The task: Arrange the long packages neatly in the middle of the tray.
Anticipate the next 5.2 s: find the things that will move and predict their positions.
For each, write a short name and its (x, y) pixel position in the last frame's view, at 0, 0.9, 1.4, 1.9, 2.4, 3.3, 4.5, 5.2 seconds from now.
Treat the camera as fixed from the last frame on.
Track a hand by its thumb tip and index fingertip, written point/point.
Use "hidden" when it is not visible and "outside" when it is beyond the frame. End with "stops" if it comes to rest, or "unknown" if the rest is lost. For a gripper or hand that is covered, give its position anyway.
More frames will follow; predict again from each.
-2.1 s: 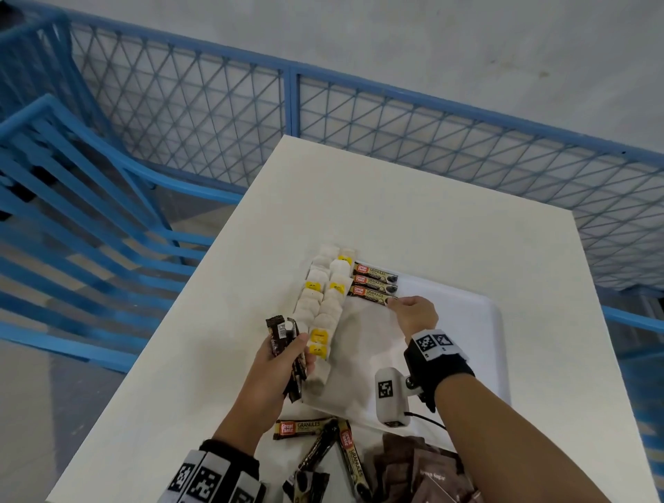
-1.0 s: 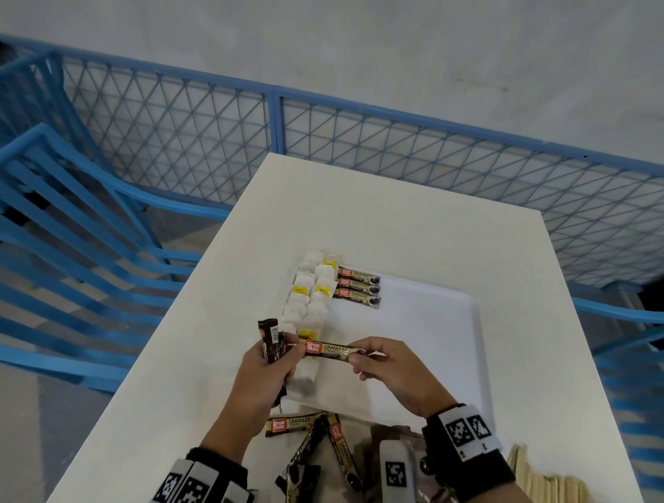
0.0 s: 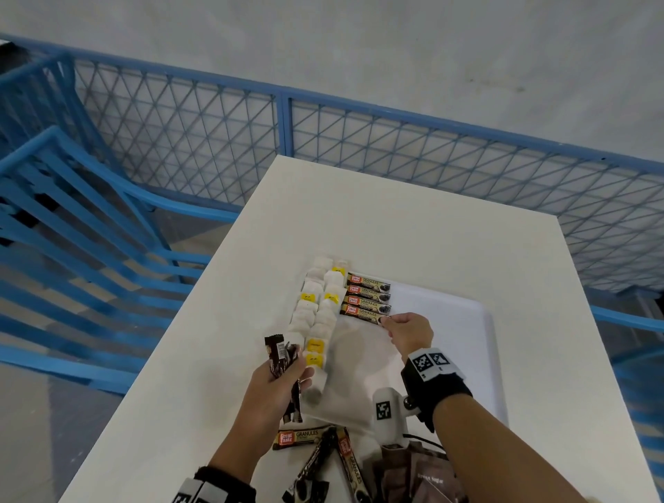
black and gold coffee stick: hidden (322, 373) (334, 369) (354, 366) (331, 371) (359, 323) stops
black and gold coffee stick: hidden hidden hidden hidden hidden hidden (328, 381) (361, 336)
black and gold coffee stick: hidden hidden hidden hidden hidden hidden (304, 384) (255, 386)
left hand: (304, 357)/(310, 351) (311, 358)/(325, 345) (306, 357)/(317, 353) (321, 373)/(325, 374) (306, 367)/(304, 372) (303, 359)/(308, 351) (319, 387)/(326, 383) (267, 392)/(257, 388)
right hand: (381, 315)/(388, 322) (337, 358)/(318, 394) (349, 372)/(353, 368) (345, 365)/(334, 360) (354, 375)/(348, 369) (375, 325)/(382, 329) (333, 389)/(336, 365) (383, 341)/(389, 344)

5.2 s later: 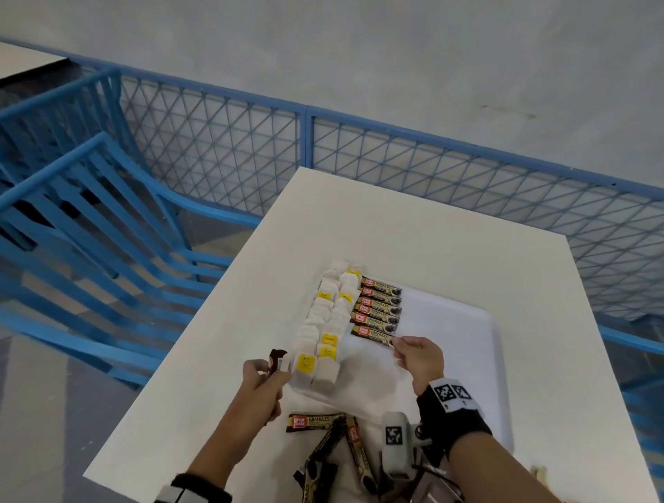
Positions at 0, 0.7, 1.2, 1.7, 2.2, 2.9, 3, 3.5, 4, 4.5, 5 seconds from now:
black and gold coffee stick: (277, 365) (310, 376) (334, 379) (344, 392) (338, 371) (365, 341) stops
black and gold coffee stick: (359, 454) (359, 454) (359, 454) (359, 454) (359, 454) (359, 454) (359, 454) (360, 455) (354, 426) (318, 433) (280, 437)
black and gold coffee stick: (326, 445) (326, 445) (326, 445) (326, 445) (326, 445) (326, 445) (326, 445) (326, 445) (326, 445) (326, 433) (327, 420)
black and gold coffee stick: (314, 422) (314, 422) (314, 422) (314, 422) (314, 422) (314, 422) (306, 424) (297, 442) hidden hidden hidden
bunch of dark coffee sticks: (316, 481) (316, 481) (316, 481) (316, 481) (316, 481) (316, 481) (316, 481) (316, 481) (315, 496) (280, 444) (241, 451)
left hand: (287, 373)/(277, 368) (311, 387)/(314, 369) (332, 384)/(342, 372) (345, 360)/(349, 355) (311, 371)/(314, 377) (305, 422)/(308, 409) (300, 429)/(302, 420) (302, 454)/(301, 449) (336, 498)/(310, 453) (285, 466)/(274, 481) (251, 435)/(258, 444)
right hand: (393, 340)/(398, 343) (353, 339)/(345, 358) (360, 376)/(356, 369) (342, 378)/(333, 369) (361, 379)/(353, 368) (383, 344)/(393, 345) (384, 342)/(395, 344) (353, 428)/(366, 433) (350, 428)/(363, 426) (322, 438)/(309, 417) (277, 446)/(291, 424)

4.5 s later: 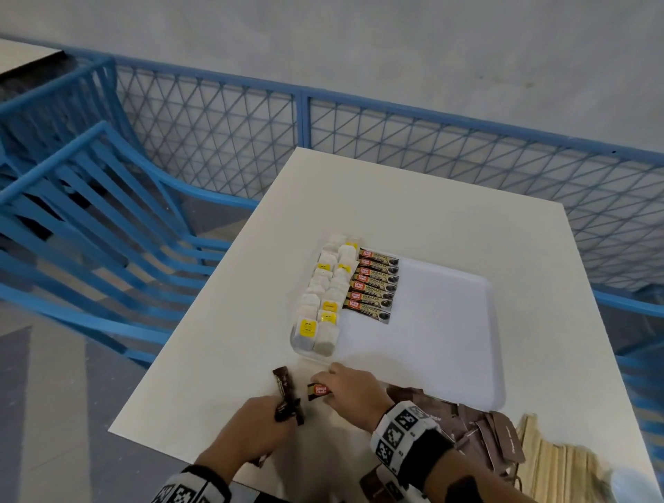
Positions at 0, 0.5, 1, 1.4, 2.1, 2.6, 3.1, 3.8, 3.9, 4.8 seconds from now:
black and gold coffee stick: (322, 390) (286, 393) (346, 357) (360, 354) (345, 335) (372, 323) (362, 317) stops
black and gold coffee stick: (329, 381) (328, 369) (326, 354) (320, 356) (309, 359) (317, 351) (329, 344) (337, 321) (344, 318) (359, 315)
bunch of dark coffee sticks: (286, 399) (249, 405) (282, 355) (302, 340) (296, 341) (289, 342) (295, 343) (293, 338) (302, 340) (283, 344)
left hand: (291, 415)/(281, 427) (259, 389)/(265, 397) (313, 343)/(307, 349) (325, 332)/(327, 327) (321, 327)/(324, 331) (313, 335)/(312, 336) (323, 338)/(313, 334) (322, 327)/(309, 336) (332, 339)/(322, 346) (308, 327)/(296, 332)
right hand: (325, 393)/(312, 376) (283, 400)/(296, 382) (325, 354)/(315, 363) (345, 348)/(340, 355) (364, 343)/(355, 332) (394, 334)/(400, 331) (382, 321)/(392, 322) (346, 330)/(348, 333) (351, 322)/(348, 324) (379, 337)/(381, 329)

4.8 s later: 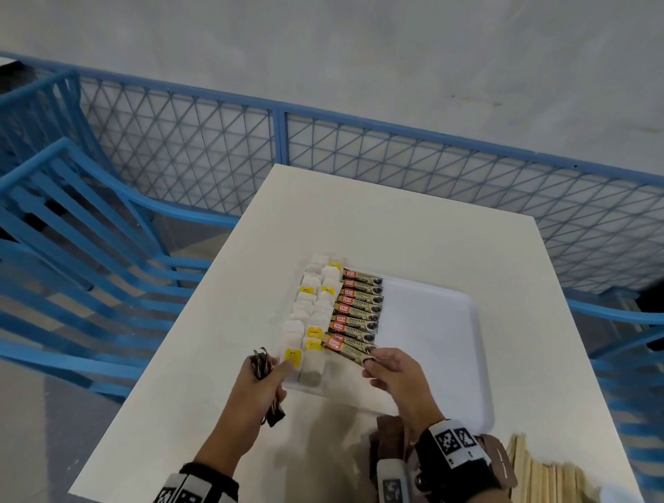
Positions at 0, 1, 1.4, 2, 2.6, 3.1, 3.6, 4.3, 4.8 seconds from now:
black and gold coffee stick: hidden (299, 382) (310, 368) (336, 365) (318, 378) (358, 365) (346, 366) stops
black and gold coffee stick: hidden hidden hidden hidden hidden hidden (287, 408) (324, 417) (359, 438)
black and gold coffee stick: hidden hidden hidden hidden hidden hidden (266, 402) (282, 422) (269, 433)
bunch of dark coffee sticks: (267, 384) (270, 376) (276, 380) (280, 382) (272, 369) (259, 394) hidden hidden hidden
left hand: (293, 361)/(280, 366) (293, 364)/(293, 355) (300, 370)/(302, 344) (308, 380)/(308, 378) (302, 368)/(296, 372) (269, 374)/(268, 373) (281, 381)/(289, 370) (305, 404)/(308, 384) (299, 411)/(301, 405)
right hand: (367, 365)/(369, 356) (345, 345)/(348, 358) (322, 368)/(320, 380) (341, 367)/(338, 363) (333, 388)/(331, 376) (381, 371)/(388, 365) (365, 366)/(377, 361) (332, 407)/(329, 403) (368, 409)/(365, 409)

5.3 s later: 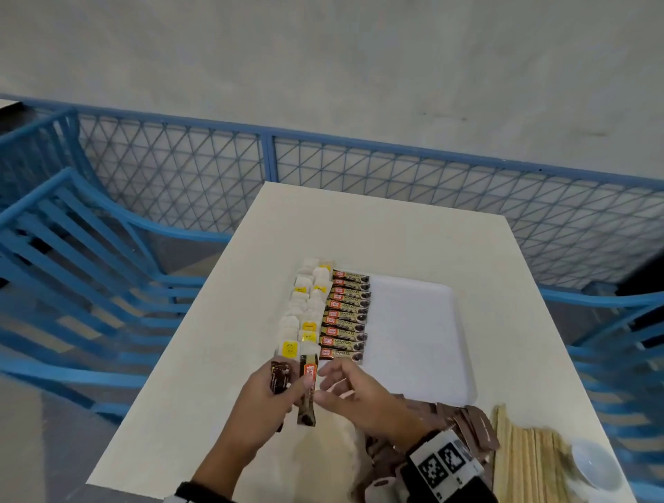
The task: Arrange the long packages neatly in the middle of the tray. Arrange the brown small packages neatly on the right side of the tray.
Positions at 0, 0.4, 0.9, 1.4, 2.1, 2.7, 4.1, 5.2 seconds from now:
black and gold coffee stick: (308, 388) (335, 362) stops
black and gold coffee stick: (279, 386) (256, 373) (269, 365) (285, 357) (323, 389) (318, 359) (380, 388) (380, 388)
bunch of brown sugar packets: hidden hidden hidden hidden hidden hidden (423, 424) (397, 381)
left hand: (310, 374)/(303, 379) (289, 361)/(290, 357) (280, 368)/(290, 358) (290, 383)/(295, 375) (326, 375)/(322, 362) (314, 375)/(311, 372) (408, 412)/(397, 387) (383, 371)/(391, 361)
right hand: (313, 392)/(316, 376) (350, 372)/(350, 369) (357, 362)/(356, 362) (327, 352)/(320, 372) (327, 379)/(318, 359) (358, 372)/(361, 374) (456, 425)/(474, 410) (412, 376)/(406, 365)

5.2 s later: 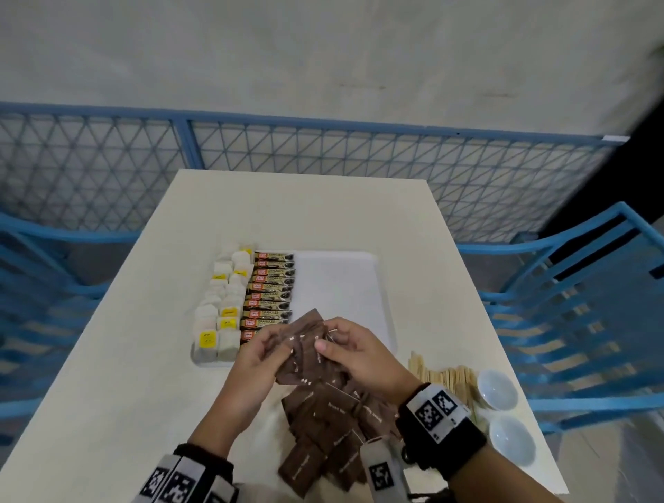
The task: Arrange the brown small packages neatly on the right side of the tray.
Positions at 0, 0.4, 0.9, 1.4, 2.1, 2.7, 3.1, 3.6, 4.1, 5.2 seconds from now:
bunch of brown sugar packets: (303, 349) (274, 355) (236, 391) (223, 389) (270, 369) (288, 347) (281, 356) (261, 381) (261, 398) (233, 354)
few brown sugar packets: hidden hidden (307, 412) (306, 415) (308, 339) (306, 317) (300, 347) hidden hidden hidden
few brown sugar packets: hidden hidden hidden hidden hidden hidden (315, 396) (315, 396) (320, 393) (300, 393)
left hand: (290, 342)/(297, 330) (291, 342)/(292, 325) (243, 374)/(248, 357) (232, 376)/(238, 359) (277, 348)/(287, 346) (304, 352)/(306, 332) (298, 353)/(297, 328) (275, 374)/(278, 358) (278, 395)/(273, 367) (244, 355)/(246, 336)
right hand: (315, 342)/(309, 332) (280, 352)/(288, 331) (317, 492)/(296, 414) (306, 427)/(295, 400) (299, 345)/(297, 320) (311, 315)/(293, 309) (307, 349)/(316, 347) (345, 420)/(337, 384) (324, 392)/(325, 381) (294, 394)/(296, 382)

